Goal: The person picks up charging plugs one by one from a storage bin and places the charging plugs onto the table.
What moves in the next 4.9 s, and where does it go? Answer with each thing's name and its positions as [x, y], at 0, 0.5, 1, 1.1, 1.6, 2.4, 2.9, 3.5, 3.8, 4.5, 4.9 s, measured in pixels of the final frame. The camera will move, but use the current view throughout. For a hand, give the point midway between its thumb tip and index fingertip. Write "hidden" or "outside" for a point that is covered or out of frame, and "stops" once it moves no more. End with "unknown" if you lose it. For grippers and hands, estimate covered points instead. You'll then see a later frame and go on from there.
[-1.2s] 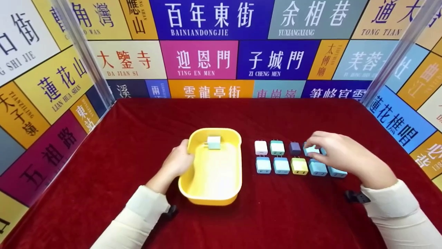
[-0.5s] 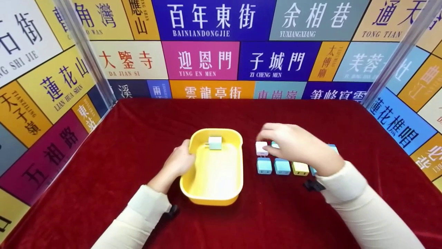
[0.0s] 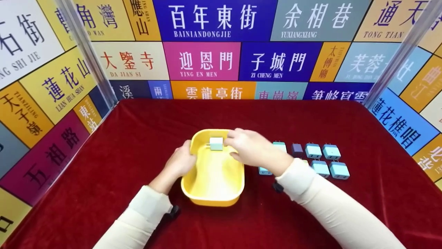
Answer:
light blue charging plug: [216, 144] [216, 144] [215, 147] [215, 147] [213, 152] [213, 159] [213, 163] [218, 168] [220, 161] [248, 150] [262, 154]
right hand: [232, 146] [221, 143] [221, 143] [221, 142] [220, 149] [214, 156] [219, 159] [221, 165] [222, 160] [246, 149] [261, 153]

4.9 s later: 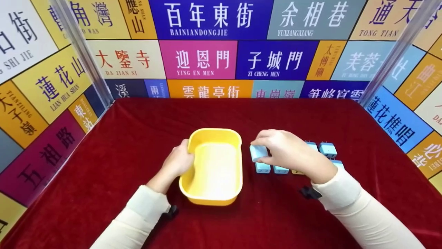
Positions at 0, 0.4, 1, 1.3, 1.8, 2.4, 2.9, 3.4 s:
light blue charging plug: [259, 153] [263, 161] [265, 177] [265, 181] [265, 184] stops
right hand: [258, 152] [263, 160] [266, 176] [265, 180] [266, 184] [266, 185] [266, 185] [268, 167]

